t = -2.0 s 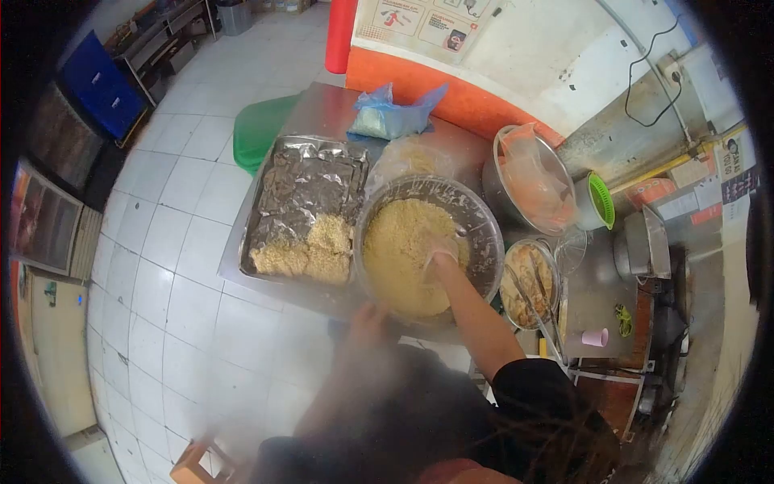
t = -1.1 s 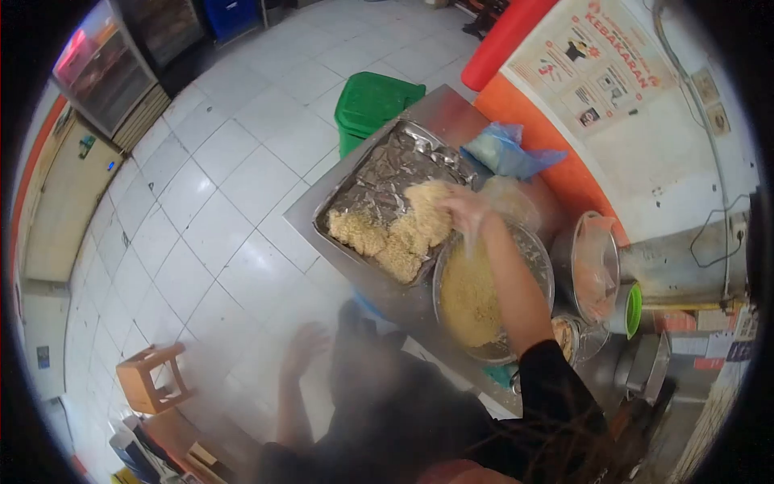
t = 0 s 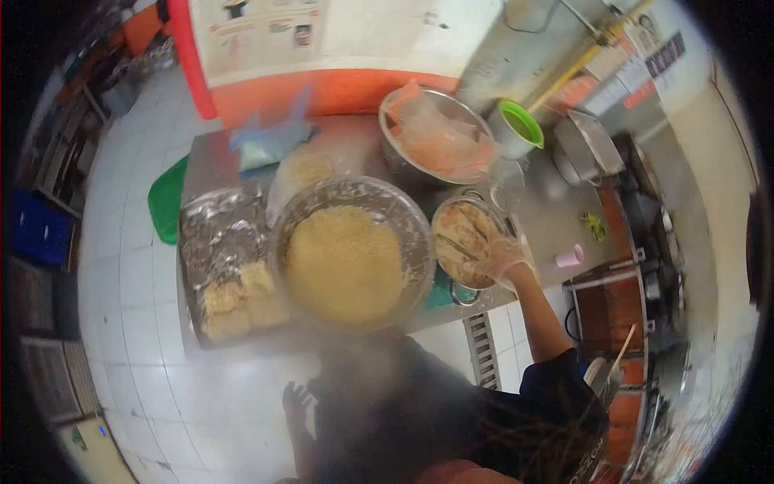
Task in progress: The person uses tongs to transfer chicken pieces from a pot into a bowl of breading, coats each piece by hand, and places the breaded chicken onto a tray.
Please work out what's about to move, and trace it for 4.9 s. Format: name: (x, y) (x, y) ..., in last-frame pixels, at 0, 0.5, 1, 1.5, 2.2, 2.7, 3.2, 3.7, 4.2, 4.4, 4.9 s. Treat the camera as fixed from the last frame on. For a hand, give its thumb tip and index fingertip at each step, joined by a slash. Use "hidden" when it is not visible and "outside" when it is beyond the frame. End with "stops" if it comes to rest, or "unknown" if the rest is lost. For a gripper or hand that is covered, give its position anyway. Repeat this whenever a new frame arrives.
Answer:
metal tongs: (474, 248) (481, 256) (519, 235) (518, 232) (468, 251) (468, 276) stops
chicken piece: hidden hidden (472, 223) (461, 216) (324, 268) (324, 268) (324, 268) (324, 268) (335, 253) (334, 258) (327, 238)
left hand: (291, 386)/(293, 380) (298, 385)/(304, 381) (304, 388)/(309, 383) (310, 388)/(313, 383) (304, 383)/(311, 380) (322, 332)/(325, 331) (329, 330)/(332, 329) stops
right hand: (479, 254)/(489, 234) (485, 271)/(494, 262) (529, 252)/(526, 236) (538, 248)/(535, 231) (475, 271)/(481, 241) (403, 250)/(397, 219) (347, 296)/(348, 263) (351, 306)/(349, 294) (318, 255)/(326, 230) (333, 277)/(328, 251) (351, 289)/(347, 267)

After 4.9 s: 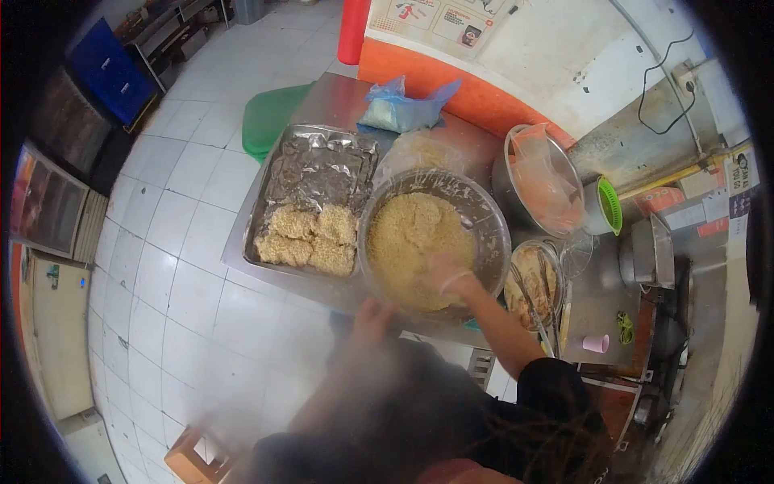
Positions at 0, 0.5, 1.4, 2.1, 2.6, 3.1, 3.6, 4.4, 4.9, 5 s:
metal tongs: (537, 305) (537, 305) (537, 305) (537, 305) (537, 305) (537, 305) (568, 293) (593, 294) (590, 304) (597, 303)
chicken piece: (422, 220) (439, 217) (431, 228) (345, 197) (334, 200) stops
left hand: (388, 305)/(389, 301) (388, 303)/(390, 300) (379, 317)/(381, 310) (304, 376)/(307, 373) (304, 372)/(308, 370) (308, 362)/(315, 362) (316, 331)/(318, 326) (314, 344)/(319, 344) (322, 343)/(326, 344) (322, 344)/(326, 345)
right hand: (421, 275)/(426, 255) (421, 214)/(433, 197) (434, 220)/(433, 218) (348, 195)/(348, 183) (343, 199)/(332, 178) (543, 286)/(560, 269) (550, 309)/(557, 294) (586, 323)/(586, 316) (583, 330)/(592, 313) (588, 329)/(597, 308)

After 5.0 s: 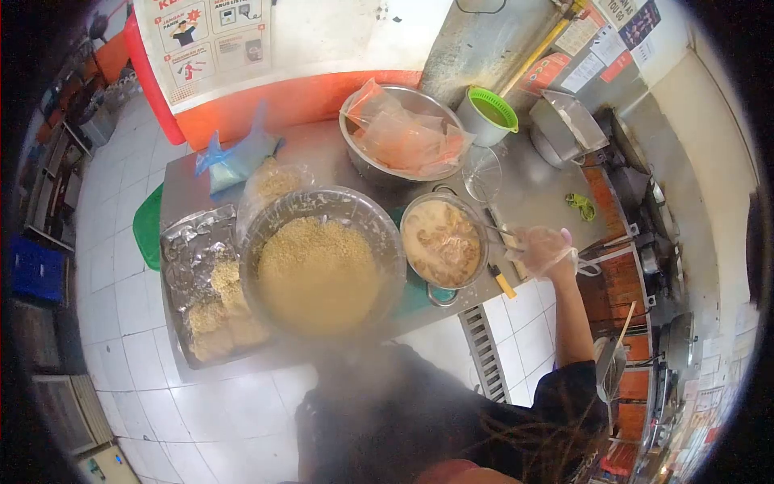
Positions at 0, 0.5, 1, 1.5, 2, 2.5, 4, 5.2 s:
metal tongs: (498, 236) (472, 234) (490, 241) (475, 223) (471, 272) (462, 238) (451, 241) (441, 261)
chicken piece: hidden hidden hidden hidden hidden (434, 233) (308, 275) (316, 279)
left hand: (304, 395)/(309, 394) (306, 397)/(311, 395) (306, 397)/(310, 396) (306, 397)/(310, 395) (307, 398)/(311, 396) (306, 397)/(309, 394) (285, 395)/(293, 390) (313, 345)/(317, 346)
right hand: (521, 254)/(518, 227) (494, 252)/(489, 238) (514, 256)/(519, 239) (503, 230)/(493, 219) (500, 281)/(491, 259) (485, 255)/(483, 248) (466, 265)/(472, 241) (302, 277)/(313, 280)

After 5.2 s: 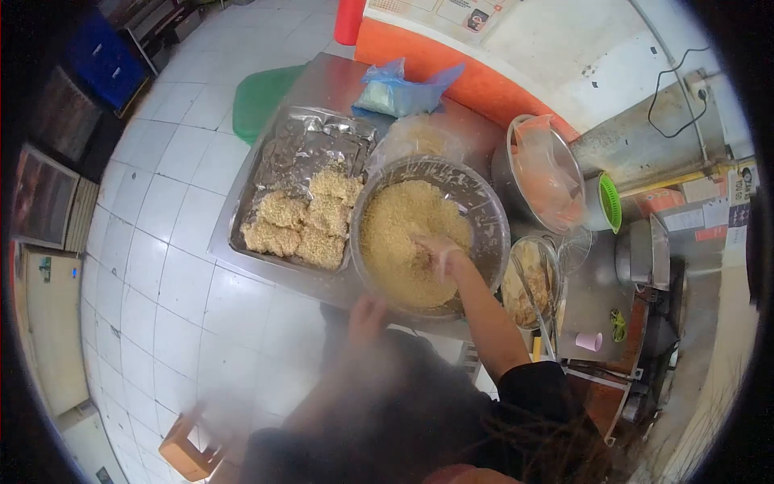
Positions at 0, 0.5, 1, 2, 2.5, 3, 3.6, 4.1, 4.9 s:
metal tongs: (536, 300) (536, 300) (536, 300) (536, 300) (536, 300) (536, 300) (536, 300) (553, 290) (552, 297)
chicken piece: (417, 246) (414, 226) (431, 213) (430, 222) (361, 177) (286, 183) stops
left hand: (379, 301)/(380, 304) (379, 300)/(380, 303) (375, 300)/(378, 303) (375, 292)/(380, 294) (371, 305)/(372, 295) (283, 375)/(290, 369) (293, 329)/(296, 325) (309, 333)/(311, 329) (312, 343)/(312, 336)
right hand: (410, 236)/(410, 244) (416, 268)/(430, 254) (416, 210)/(425, 195) (430, 221)/(431, 214) (359, 174)/(353, 164) (284, 164)/(283, 155) (534, 285)/(564, 263) (549, 313)/(564, 290) (559, 321)/(564, 297)

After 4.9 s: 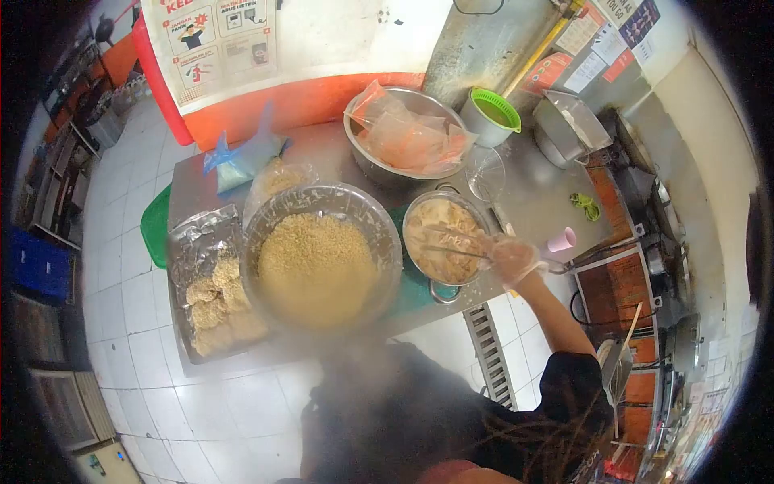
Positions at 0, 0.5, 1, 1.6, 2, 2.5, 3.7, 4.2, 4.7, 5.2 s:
metal tongs: (460, 243) (472, 237) (494, 232) (355, 302) (452, 231) (460, 247) stops
chicken piece: hidden (445, 223) (453, 220) (307, 269) (307, 269) (307, 269) (306, 256) (313, 256) (297, 259) (302, 267)
left hand: (309, 401)/(307, 395) (307, 396)/(309, 392) (311, 396)/(314, 390) (290, 351)/(301, 348) (303, 339)/(304, 332) (321, 340)/(322, 333) stops
right hand: (491, 256)/(480, 232) (489, 255)/(483, 239) (516, 253)/(512, 236) (388, 317)/(381, 283) (465, 251)/(474, 226) (315, 314)/(334, 289) (286, 252)/(291, 225) (309, 264)/(317, 251) (296, 314)/(297, 286) (287, 282)/(288, 274)

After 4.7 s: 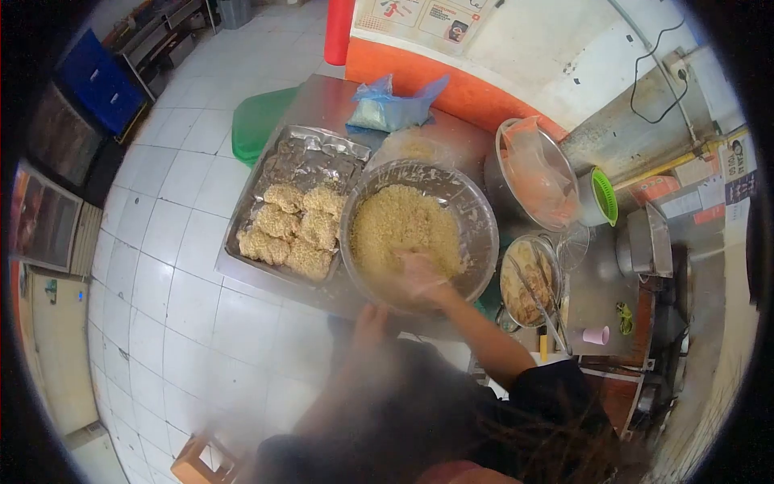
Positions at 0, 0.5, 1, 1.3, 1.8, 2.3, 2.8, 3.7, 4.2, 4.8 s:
metal tongs: (538, 298) (538, 298) (538, 298) (538, 298) (538, 298) (538, 298) (538, 298) (538, 298) (538, 298) (541, 276)
chicken piece: (411, 226) (410, 236) (407, 230) (412, 238) (418, 240) (415, 247) (425, 237) (290, 177) stops
left hand: (384, 306)/(387, 295) (383, 306)/(386, 297) (384, 304)/(386, 298) (383, 308)/(383, 302) (382, 305)/(384, 297) (380, 305)/(384, 299) (370, 319)/(373, 315) (307, 402)/(317, 401) (291, 356)/(297, 355) (311, 344)/(314, 341)
right hand: (383, 274)/(393, 250) (396, 242)/(395, 235) (385, 265)/(387, 254) (393, 235)/(414, 214) (399, 230)/(426, 211) (412, 235)/(408, 237) (423, 229)/(421, 230) (288, 173)/(295, 161) (405, 232)/(409, 218) (543, 300)/(558, 284)

